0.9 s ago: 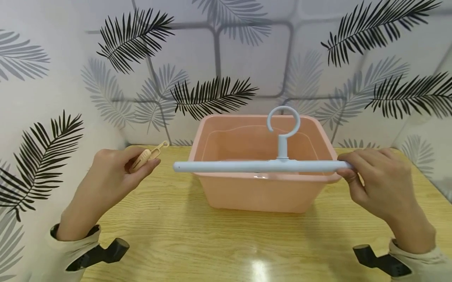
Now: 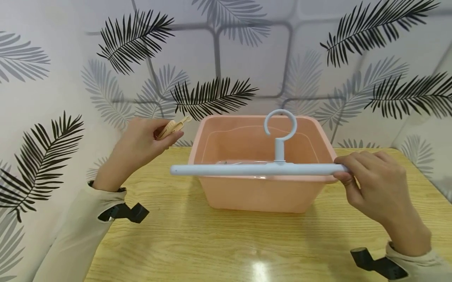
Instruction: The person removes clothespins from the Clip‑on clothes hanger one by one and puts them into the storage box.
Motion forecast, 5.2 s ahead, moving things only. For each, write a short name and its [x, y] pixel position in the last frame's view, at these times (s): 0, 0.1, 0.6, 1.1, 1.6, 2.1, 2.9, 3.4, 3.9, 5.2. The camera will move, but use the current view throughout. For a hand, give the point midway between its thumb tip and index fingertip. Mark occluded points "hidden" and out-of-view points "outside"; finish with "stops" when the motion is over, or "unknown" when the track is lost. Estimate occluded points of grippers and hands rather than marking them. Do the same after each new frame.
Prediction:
beige clothespin: [172, 128] [176, 127] [188, 123] [201, 118] [214, 108] [225, 101] [235, 113] hidden hidden hidden
left hand: [180, 139] [182, 138] [190, 133] [202, 127] [214, 118] [227, 114] [236, 122] [236, 129] [241, 123] [216, 139]

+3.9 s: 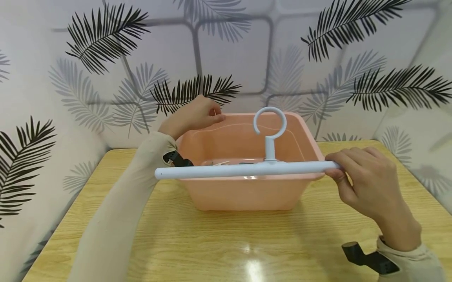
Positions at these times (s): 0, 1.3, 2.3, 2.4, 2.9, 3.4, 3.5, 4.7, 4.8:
light blue clothes hanger: [260, 168] [256, 171] [255, 172] [255, 173] [250, 204] [248, 238] [247, 244] [243, 253] [243, 253]
left hand: [225, 122] [200, 139] [187, 149] [185, 159] [177, 212] [175, 246] [175, 252] [183, 255] [182, 256]
right hand: [320, 163] [314, 165] [313, 165] [313, 166] [309, 192] [305, 225] [303, 229] [291, 242] [290, 243]

